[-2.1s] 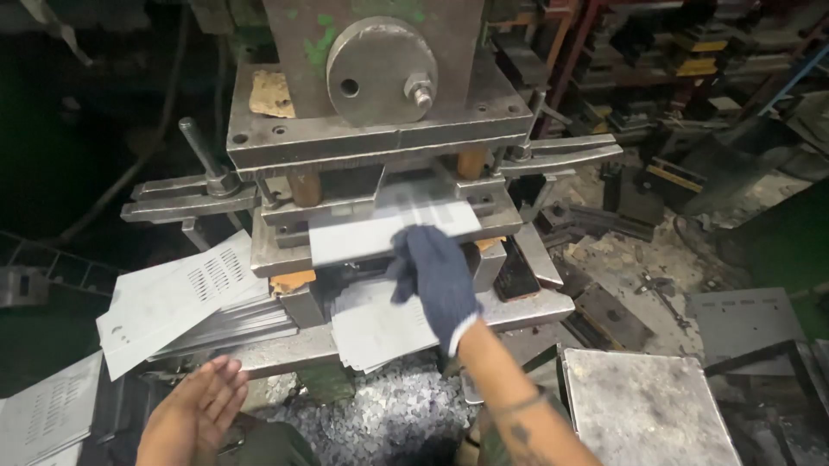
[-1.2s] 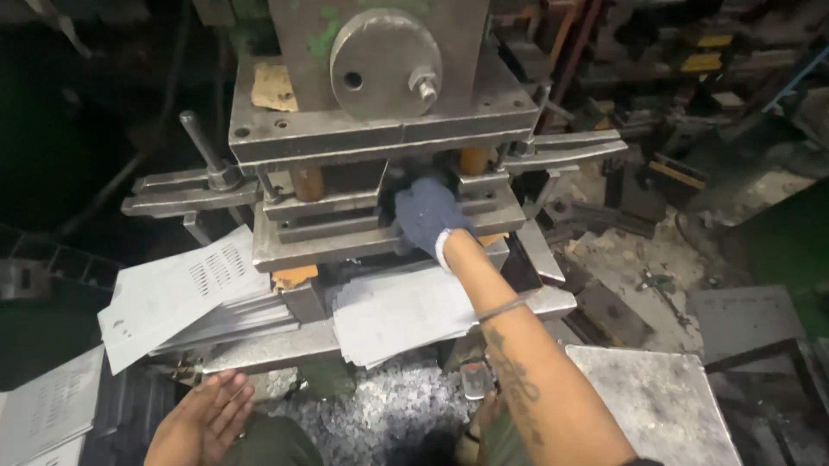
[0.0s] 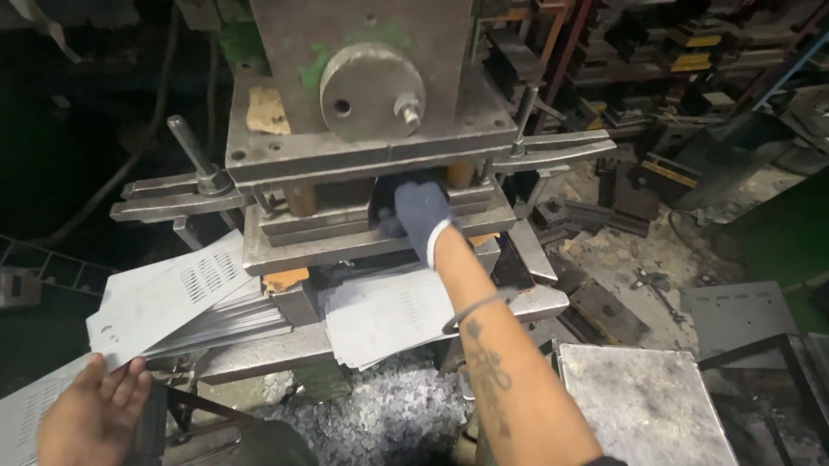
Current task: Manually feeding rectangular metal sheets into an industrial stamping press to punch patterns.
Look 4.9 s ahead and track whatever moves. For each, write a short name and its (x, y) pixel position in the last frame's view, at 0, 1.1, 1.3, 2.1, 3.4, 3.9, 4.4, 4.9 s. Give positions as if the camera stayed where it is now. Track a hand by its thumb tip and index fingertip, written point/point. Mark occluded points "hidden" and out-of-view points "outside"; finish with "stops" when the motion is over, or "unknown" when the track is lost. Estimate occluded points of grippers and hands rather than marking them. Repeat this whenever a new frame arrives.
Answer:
slotted metal sheet: (172, 300) (398, 239) (392, 191) (396, 184) (371, 313) (380, 314) (370, 317) (370, 317)
slotted metal sheet: hidden (173, 297) (173, 297) (173, 297) (186, 301) (194, 298) (83, 321) (380, 230)
left hand: (84, 366)/(103, 360) (311, 261)/(323, 259) (307, 235)/(325, 233) (246, 293)/(208, 264) (109, 300)/(76, 316) (136, 316)/(132, 335) (9, 360)/(34, 352) (301, 251)/(327, 249)
right hand: (407, 199)/(408, 198) (400, 272)/(388, 283) (394, 202)/(399, 209) (395, 199)/(400, 209) (443, 337)/(425, 350) (421, 344)/(415, 362) (423, 359)/(414, 376) (382, 274)/(368, 278)

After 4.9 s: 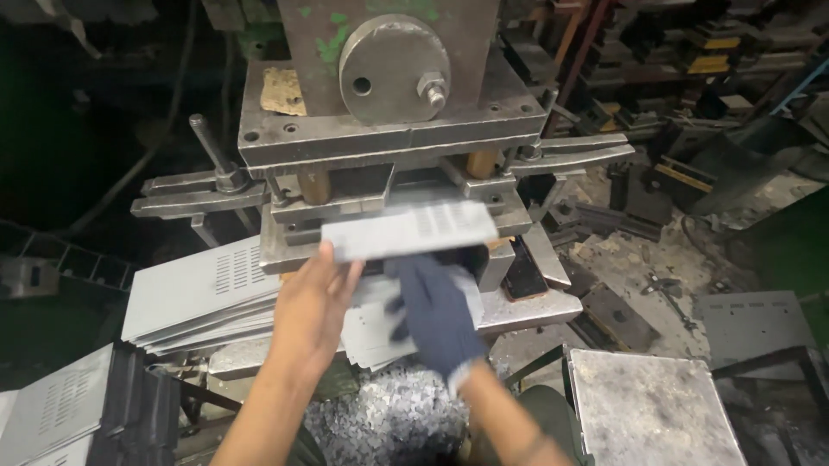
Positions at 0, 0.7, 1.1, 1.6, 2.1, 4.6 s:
slotted metal sheet: (408, 229) (413, 184) (416, 179) (413, 216) (408, 267) (398, 324)
left hand: (323, 248)/(348, 246) (208, 282)/(165, 272) (211, 286)/(168, 275) stops
right hand: (402, 273)/(387, 277) (417, 199)/(418, 207) (413, 198)/(415, 203) (430, 196)/(418, 197) (447, 306)/(428, 323) unknown

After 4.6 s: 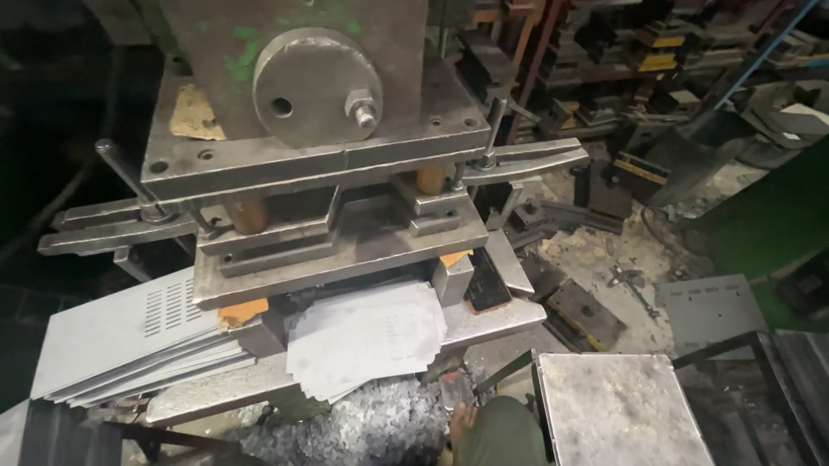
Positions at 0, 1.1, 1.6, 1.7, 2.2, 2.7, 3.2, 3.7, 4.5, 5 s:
slotted metal sheet: (123, 329) (123, 329) (123, 329) (123, 329) (68, 362) (69, 379) (26, 398) (346, 263) (370, 196) (367, 199)

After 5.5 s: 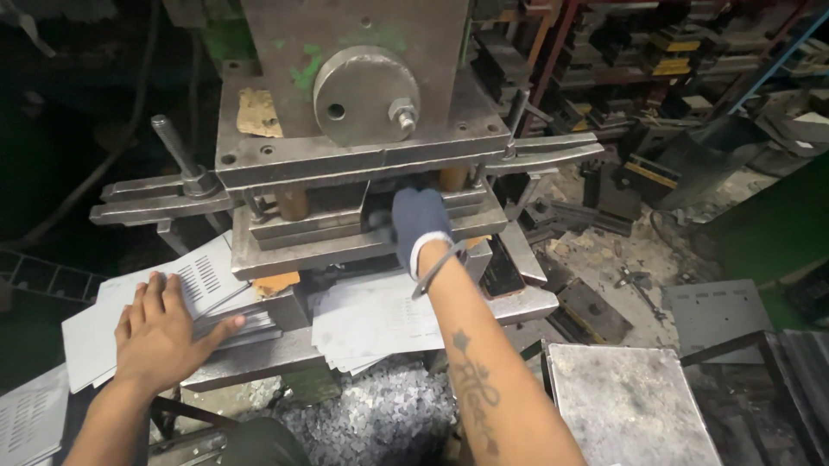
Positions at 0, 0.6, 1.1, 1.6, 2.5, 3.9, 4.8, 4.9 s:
slotted metal sheet: (388, 224) (377, 329) (387, 328) (372, 336) stops
slotted metal sheet: (155, 308) (151, 310) (136, 319) (134, 317) (130, 312) (390, 186) (379, 230) (378, 235)
left hand: (237, 323)/(164, 278) (103, 349)/(29, 379) (36, 384)/(49, 395) unknown
right hand: (406, 228)/(407, 221) (421, 359)/(413, 349) (423, 342)/(411, 373) (411, 353)/(399, 378) (385, 373)/(370, 387) (389, 208)/(397, 217) (400, 207)/(404, 200) (409, 215)/(406, 206)

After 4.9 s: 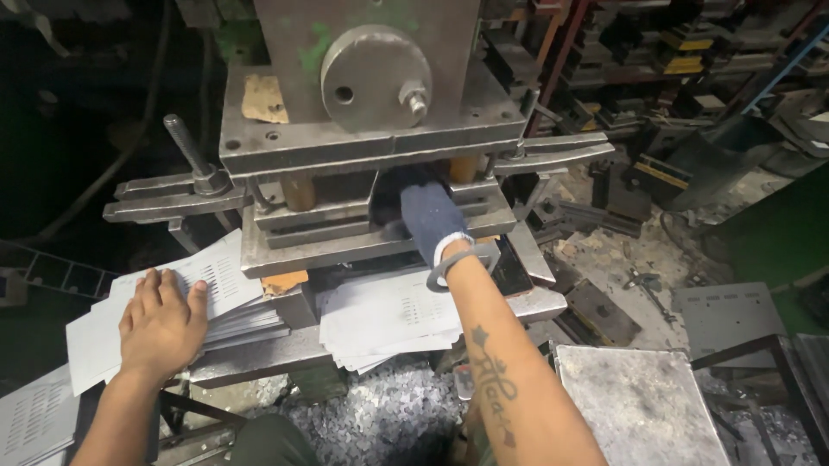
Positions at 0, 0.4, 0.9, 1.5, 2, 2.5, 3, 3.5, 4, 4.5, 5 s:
slotted metal sheet: (387, 229) (381, 254) (394, 313) (376, 320) (376, 320) (376, 320) (376, 320) (376, 320) (376, 320) (376, 320) hidden
slotted metal sheet: (164, 308) (167, 308) (163, 328) (284, 326) (377, 257) (397, 191) (392, 181) (396, 183) (390, 202) (382, 225) (392, 314)
slotted metal sheet: hidden hidden (142, 315) (142, 315) (142, 315) (142, 315) (142, 315) (142, 315) (142, 315) (142, 315) (131, 332)
left hand: (199, 288)/(162, 270) (203, 287)/(167, 270) (167, 362)/(180, 296) (277, 356)/(292, 296) (239, 314)/(231, 273) (272, 332)/(200, 271) (274, 339)/(199, 272) (276, 339)/(200, 273) (273, 337)/(199, 271) (272, 336)/(197, 273) (197, 351)/(191, 299)
right hand: (417, 211)/(414, 201) (431, 276)/(408, 285) (434, 332)/(421, 336) (333, 338)/(340, 327) (426, 271)/(416, 264) (402, 230)/(391, 229) (401, 198)/(412, 207) (399, 201)/(407, 211) (407, 214)/(406, 208) (406, 259)/(396, 267) (434, 329)/(426, 360)

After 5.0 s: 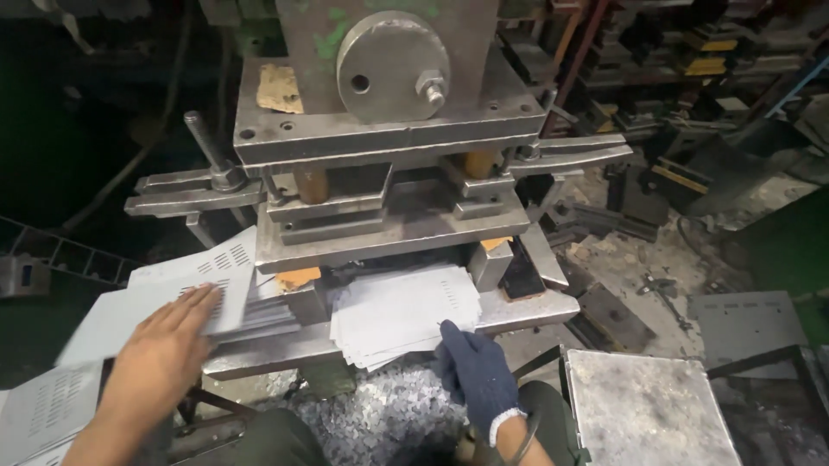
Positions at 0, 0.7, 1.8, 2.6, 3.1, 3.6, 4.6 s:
slotted metal sheet: (158, 315) (336, 299) (411, 174) (413, 175) hidden hidden (419, 314)
left hand: (213, 339)/(209, 288) (266, 345)/(296, 295) (281, 326)/(218, 254) (281, 324)/(217, 254) (280, 321)/(217, 253) (276, 316)/(219, 251) (156, 303)/(158, 276)
right hand: (447, 326)/(439, 356) (416, 297)/(401, 320) (402, 200)/(410, 207) (405, 207)/(410, 211) (402, 201)/(410, 206) (418, 205)/(416, 194) (430, 337)/(423, 349)

